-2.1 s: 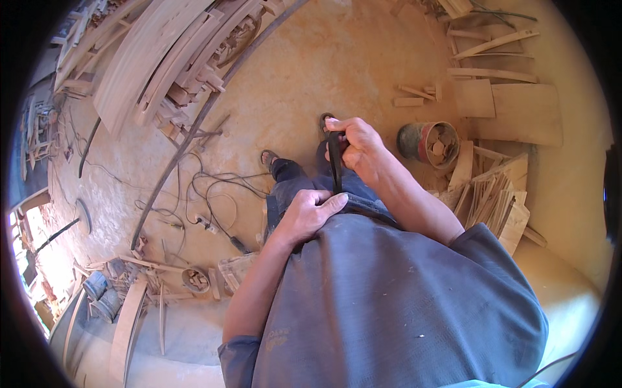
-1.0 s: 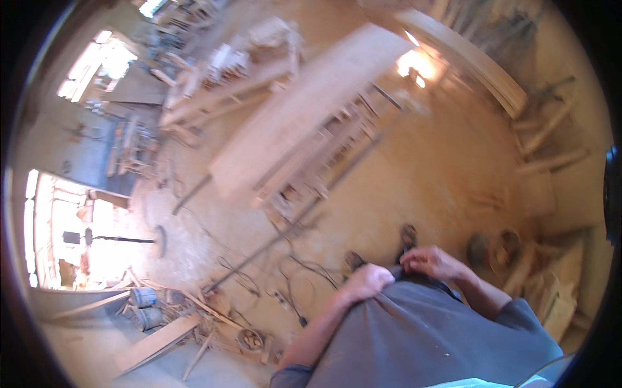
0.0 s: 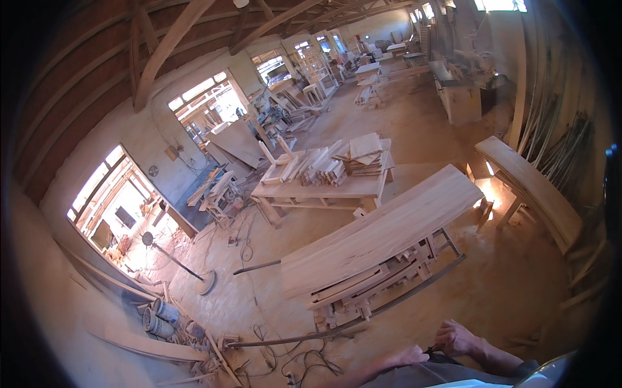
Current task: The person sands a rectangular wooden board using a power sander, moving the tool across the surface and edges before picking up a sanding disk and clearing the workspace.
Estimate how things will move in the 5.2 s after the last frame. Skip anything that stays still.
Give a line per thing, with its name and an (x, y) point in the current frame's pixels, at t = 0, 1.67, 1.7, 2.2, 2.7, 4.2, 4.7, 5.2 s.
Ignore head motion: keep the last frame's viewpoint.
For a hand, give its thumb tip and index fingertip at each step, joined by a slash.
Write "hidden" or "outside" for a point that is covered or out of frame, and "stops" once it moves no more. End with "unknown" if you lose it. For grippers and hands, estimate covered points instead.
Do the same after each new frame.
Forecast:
left hand: (424, 365)/(418, 362) (388, 322)/(389, 321) (388, 322)/(390, 322) (379, 380)/(380, 366) outside unknown
right hand: (437, 350)/(442, 347) (419, 277)/(415, 274) (411, 277)/(407, 274) (380, 325)/(378, 329) (369, 378)/(372, 376) outside outside outside

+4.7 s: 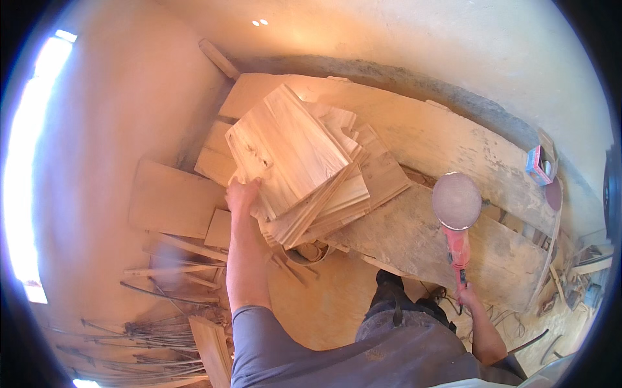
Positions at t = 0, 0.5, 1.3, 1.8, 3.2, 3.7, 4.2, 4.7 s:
red power disc sander: (457, 236) (456, 232) (501, 283) (521, 355) (496, 323) (512, 322) (523, 326) (528, 347)
rectangular wooden board: (287, 149) (268, 157) (426, 204) (465, 252) (478, 266) (449, 252) (482, 262) (518, 270)
left hand: (257, 180)/(233, 178) (254, 140)/(250, 141) (387, 211)/(377, 204) (445, 264)/(438, 261) (557, 232)/(554, 220) (422, 226)/(410, 208) (439, 243)/(435, 225) (487, 256)/(475, 235)
right hand: (453, 294)/(458, 289) (431, 290)/(431, 298) (467, 341)/(470, 336) (477, 387)/(477, 386) (468, 364)/(465, 361) (484, 365)/(479, 365) (489, 372)/(486, 371) outside/(490, 386)

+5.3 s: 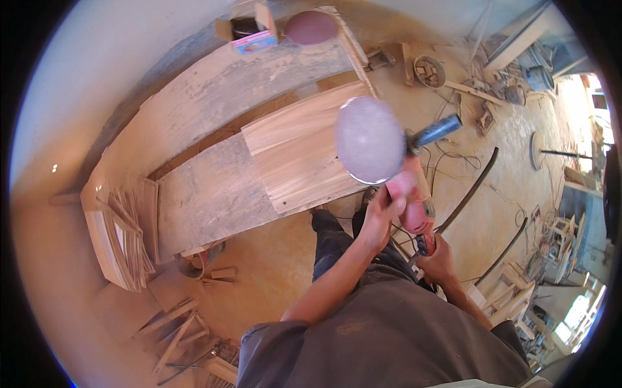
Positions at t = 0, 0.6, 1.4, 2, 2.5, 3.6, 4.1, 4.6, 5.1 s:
red power disc sander: (400, 179) (323, 184) (322, 184) (327, 184) (337, 179) (379, 138) (294, 147) (329, 150) (350, 152)
left hand: (392, 197)/(388, 182) (310, 203)/(320, 196) outside (289, 189)/(286, 189) (299, 181)/(299, 182) (344, 141)/(339, 140) (267, 162)/(261, 164) (294, 160)/(291, 160) (315, 157)/(311, 156)
right hand: (421, 256)/(428, 244) (358, 243)/(361, 227) (351, 245)/(354, 230) (355, 238)/(359, 232) (365, 238)/(371, 235) (404, 197)/(407, 195) (343, 196)/(348, 192) (365, 211)/(370, 208) (382, 214)/(385, 201)

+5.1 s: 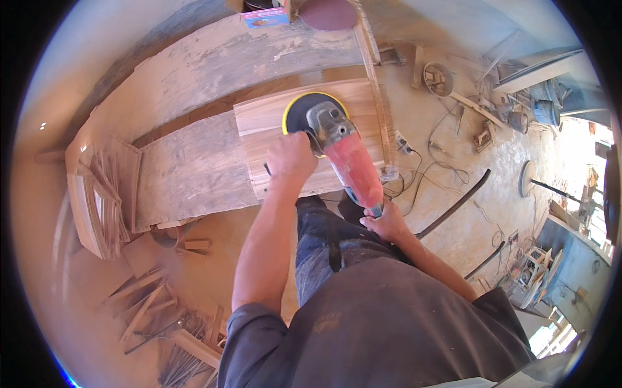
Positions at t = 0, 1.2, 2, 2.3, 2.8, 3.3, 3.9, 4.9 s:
red power disc sander: (345, 150) (370, 152) (419, 210) (415, 214) (413, 209) (410, 205) (331, 113) (307, 125)
rectangular wooden board: (311, 138) (300, 140) (299, 75) (294, 80) (291, 101) (306, 96) stops
left hand: (308, 150)/(304, 147) (335, 188)/(331, 161) (280, 93)/(258, 75) (247, 83)/(219, 90) (219, 92)/(221, 101) (274, 113)/(241, 101) (326, 119)/(339, 116) (268, 125)/(263, 128)
right hand: (364, 217)/(370, 205) (403, 229)/(394, 223) (421, 287)/(420, 278) (418, 289)/(417, 277) (411, 291)/(407, 271) (400, 295)/(398, 283) (374, 196)/(379, 175) (330, 177)/(337, 171)

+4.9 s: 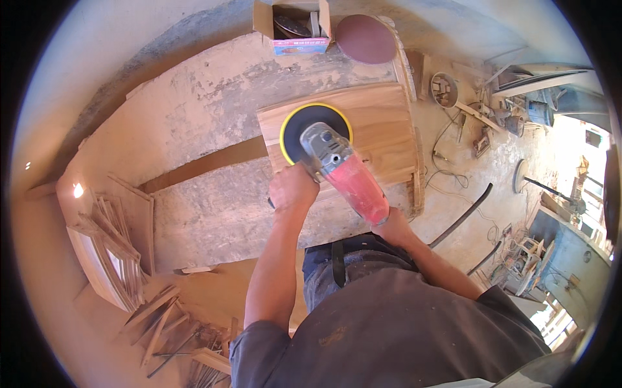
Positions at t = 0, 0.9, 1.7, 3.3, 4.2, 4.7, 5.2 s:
red power disc sander: (345, 172) (410, 144) (321, 137) (422, 161) (320, 167) (326, 201) (401, 191)
left hand: (307, 176)/(300, 177) (386, 134)/(377, 133) (284, 148)/(277, 149) (393, 157)/(387, 154) (282, 180)/(277, 179) (298, 210)/(292, 209) (373, 192)/(365, 188)
right hand: (367, 221)/(371, 212) (414, 202)/(415, 199) (361, 196)/(362, 191) (425, 219)/(426, 218) (360, 227)/(364, 220) (369, 243)/(367, 235) (416, 241)/(414, 232)

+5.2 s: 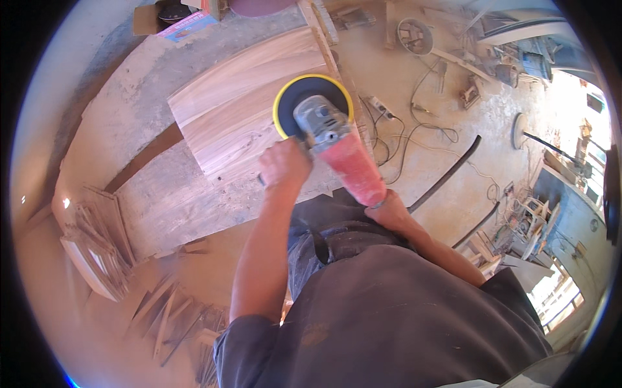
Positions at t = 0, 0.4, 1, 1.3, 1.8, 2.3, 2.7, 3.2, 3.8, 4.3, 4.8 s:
red power disc sander: (339, 149) (350, 145) (267, 173) (289, 164) (293, 172) (359, 154) (273, 171) (346, 145) (353, 104) (317, 83) (225, 105)
left hand: (299, 155)/(291, 152) (304, 150)/(302, 149) (232, 190)/(231, 189) (248, 183)/(246, 181) (263, 183)/(256, 181) (320, 153)/(311, 148) (247, 181)/(241, 176) (312, 139)/(302, 135) (313, 101)/(304, 99) (273, 93)/(264, 88) (194, 128)/(190, 128)
right hand: (368, 208)/(368, 197) (373, 205)/(377, 198) (319, 215)/(319, 202) (334, 215)/(335, 203) (341, 219)/(339, 207) (376, 213)/(374, 202) (333, 220)/(332, 206) (362, 210)/(362, 199) (369, 176)/(369, 169) (343, 161)/(349, 160) (279, 164)/(289, 161)

